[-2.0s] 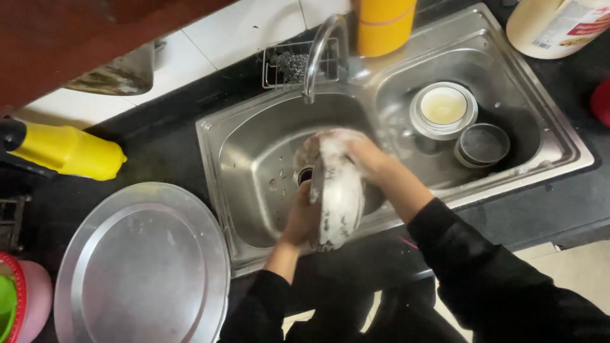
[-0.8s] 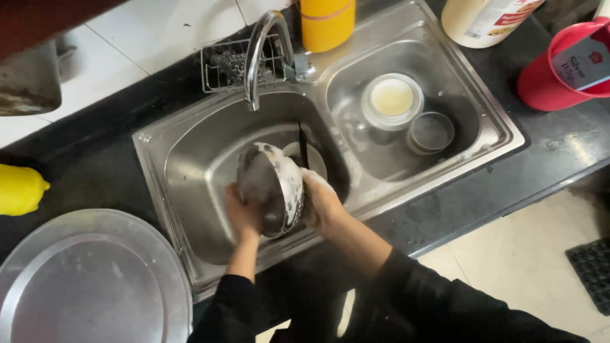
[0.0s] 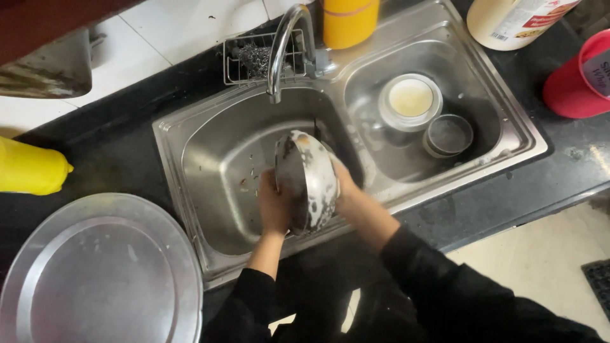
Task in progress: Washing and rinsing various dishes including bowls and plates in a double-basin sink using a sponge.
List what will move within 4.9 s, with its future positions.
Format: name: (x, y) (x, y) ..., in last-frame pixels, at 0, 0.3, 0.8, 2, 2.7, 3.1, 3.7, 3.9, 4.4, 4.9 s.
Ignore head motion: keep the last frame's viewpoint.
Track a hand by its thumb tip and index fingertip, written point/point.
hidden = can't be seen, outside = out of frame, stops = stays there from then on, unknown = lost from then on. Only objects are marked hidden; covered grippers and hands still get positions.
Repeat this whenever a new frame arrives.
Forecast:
steel bowl: (305, 181) (263, 177) (269, 175) (302, 182) (290, 173) (282, 171) (293, 160) (288, 174) (286, 182) (283, 174)
beige soapy dishcloth: (319, 188) (318, 185) (286, 173) (298, 173) (310, 160) (309, 167) (297, 188) (302, 187) (309, 188) (291, 194)
left hand: (284, 177)/(280, 169) (273, 175)/(284, 177) (283, 199)/(263, 189) (292, 207)/(265, 191) (256, 188)/(245, 167) (254, 190)/(241, 168) (262, 185)/(251, 169) (253, 189)/(250, 166) (253, 193)/(248, 166) (256, 190)/(242, 164)
right hand: (309, 146)/(307, 152) (309, 144)/(293, 167) (273, 206)/(268, 160) (297, 145)/(302, 141) (311, 189)/(320, 188) (311, 192)/(320, 194) (292, 209)/(293, 194) (303, 198)/(303, 192) (326, 199)/(328, 192) (278, 216)/(297, 204)

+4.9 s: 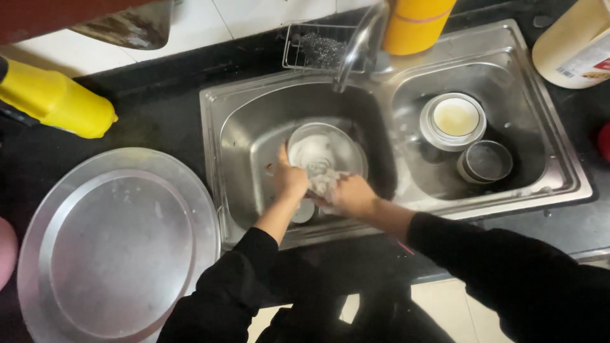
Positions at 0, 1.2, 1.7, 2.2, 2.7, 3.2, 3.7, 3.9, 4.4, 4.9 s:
steel bowl: (326, 162) (353, 183) (335, 171) (328, 173) (324, 174) (323, 164) (335, 169) (340, 172) (325, 181) (323, 189)
beige soapy dishcloth: (326, 183) (339, 135) (355, 217) (356, 201) (355, 186) (356, 188) (365, 197) (356, 149) (362, 164) (330, 147)
left hand: (298, 171)/(288, 144) (330, 188)/(324, 168) (296, 158)/(282, 155) (308, 163)/(293, 156) (305, 174)/(297, 157) (301, 163)/(292, 156) (301, 188)/(284, 165) (306, 189)/(323, 153) (295, 190)/(279, 181) (296, 174)/(292, 174)
right hand: (309, 202)/(329, 194) (329, 136)/(322, 124) (342, 144)/(333, 149) (336, 140)/(323, 145) (340, 142)/(340, 149) (360, 140)/(341, 141) (341, 194)/(356, 178) (354, 162)/(362, 154) (356, 172)/(357, 154) (330, 159)/(330, 147)

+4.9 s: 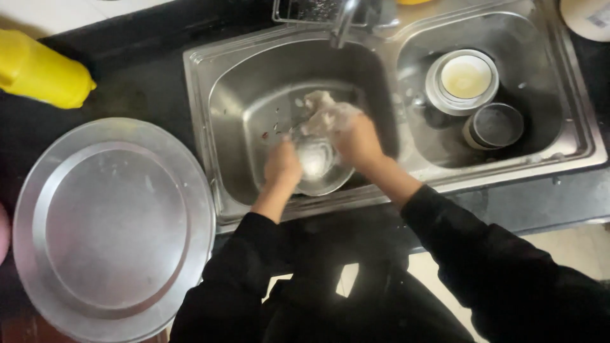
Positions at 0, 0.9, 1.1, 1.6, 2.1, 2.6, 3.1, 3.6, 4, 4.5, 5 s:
steel bowl: (319, 160) (266, 145) (265, 140) (283, 110) (292, 102) stops
beige soapy dishcloth: (327, 114) (575, 123) (603, 119) (583, 126) (598, 107) outside outside outside outside (513, 117) (446, 132)
small white bowl: (466, 76) (466, 76) (466, 76) (466, 76) (466, 76) (466, 76) (464, 77) (474, 79) (456, 89) (468, 115) (477, 112)
left hand: (290, 144)/(287, 144) (293, 162)/(275, 157) (269, 157)/(275, 157) (293, 152)/(295, 149) (419, 85)/(425, 70) (441, 81)/(426, 76) (443, 72)/(435, 69) (483, 61)/(484, 58) (456, 75)/(452, 77) (455, 109)/(445, 97) (474, 119)/(462, 99)
right hand: (326, 128)/(327, 114) (553, 118)/(560, 104) (588, 109)/(576, 102) (576, 115)/(559, 105) (583, 102)/(581, 94) (604, 114)/(596, 106) (603, 124)/(595, 117) (604, 123)/(598, 111) (608, 130)/(594, 118) (489, 134)/(512, 101) (457, 151)/(461, 147)

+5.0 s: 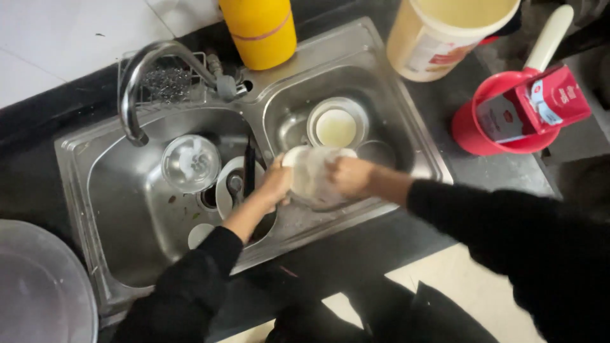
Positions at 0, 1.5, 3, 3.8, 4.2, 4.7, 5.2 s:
beige soapy dishcloth: (322, 176) (319, 179) (344, 163) (305, 135) (338, 142) (312, 154) (313, 147)
small white bowl: (305, 171) (298, 166) (304, 176) (292, 154) (288, 155) (282, 155) (274, 150)
left hand: (301, 180)/(302, 155) (289, 171)/(292, 156) (298, 156)/(297, 148) (301, 161)/(282, 151) (288, 171)/(269, 155) (298, 174)/(274, 150) (289, 161)/(265, 149)
right hand: (335, 192)/(339, 188) (313, 189)/(314, 182) (320, 163)/(322, 164) (282, 148)/(293, 134) (337, 99)/(328, 105) (318, 140)/(342, 138) (304, 178)/(313, 154)

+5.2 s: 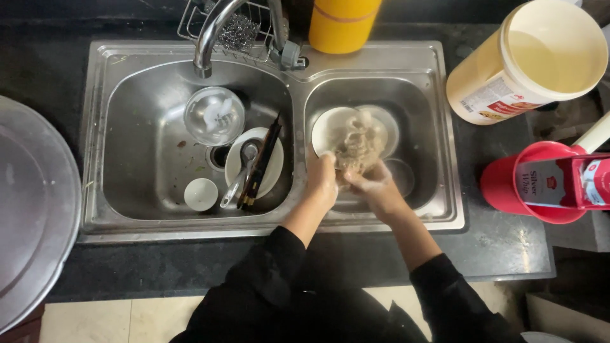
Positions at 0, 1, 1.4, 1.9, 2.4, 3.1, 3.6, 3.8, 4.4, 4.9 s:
beige soapy dishcloth: (359, 146) (366, 143) (358, 159) (346, 154) (370, 157) (382, 189) (367, 193) (373, 181) (435, 232) (441, 224)
small white bowl: (338, 134) (349, 150) (361, 183) (345, 176) (351, 167) (348, 189) (333, 166) (294, 146) (215, 118) (220, 123)
left hand: (335, 150)/(312, 130) (338, 160)/(325, 137) (345, 172)/(337, 156) (329, 160)/(326, 143) (350, 180)/(353, 182) (328, 167)/(333, 151) (322, 173)/(316, 150) (278, 153)/(278, 148) (215, 135)/(210, 137) (320, 137)/(320, 131)
right hand: (341, 171)/(354, 153) (336, 155)/(372, 129) (376, 163)/(374, 153) (355, 162)/(358, 154) (351, 158)/(372, 138) (352, 187)/(359, 169) (354, 180)/(354, 172) (370, 154)/(375, 158) (456, 218)/(441, 220) (460, 210)/(448, 205)

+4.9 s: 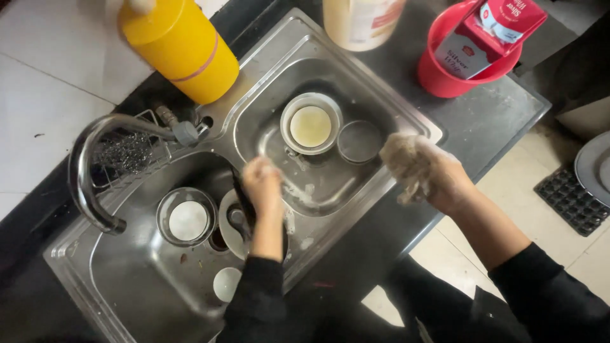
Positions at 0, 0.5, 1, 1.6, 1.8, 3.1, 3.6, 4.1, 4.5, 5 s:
beige soapy dishcloth: (408, 165) (444, 159) (412, 156) (317, 168) (318, 171) (331, 171) (349, 162) (325, 177) (327, 150) (365, 146)
metal spoon: (291, 153) (285, 159) (279, 165) (293, 157) (296, 159) hidden (334, 185) (306, 200) (316, 209) (245, 249)
left hand: (268, 168)/(264, 162) (285, 159)/(280, 162) (280, 172)/(279, 173) (281, 155)/(279, 155) (282, 157)/(285, 156) (329, 183)/(322, 175) (337, 189)/(338, 186) (304, 211)/(306, 210) (319, 218)/(317, 213) (252, 260)/(246, 264)
right hand: (412, 141)/(400, 144) (447, 130)/(430, 146) (401, 126)/(397, 145) (303, 182)/(299, 163) (305, 184)/(305, 165) (315, 181)/(324, 153) (335, 110)/(332, 116) (290, 170)/(298, 158) (313, 157)/(326, 132) (379, 153)/(377, 151)

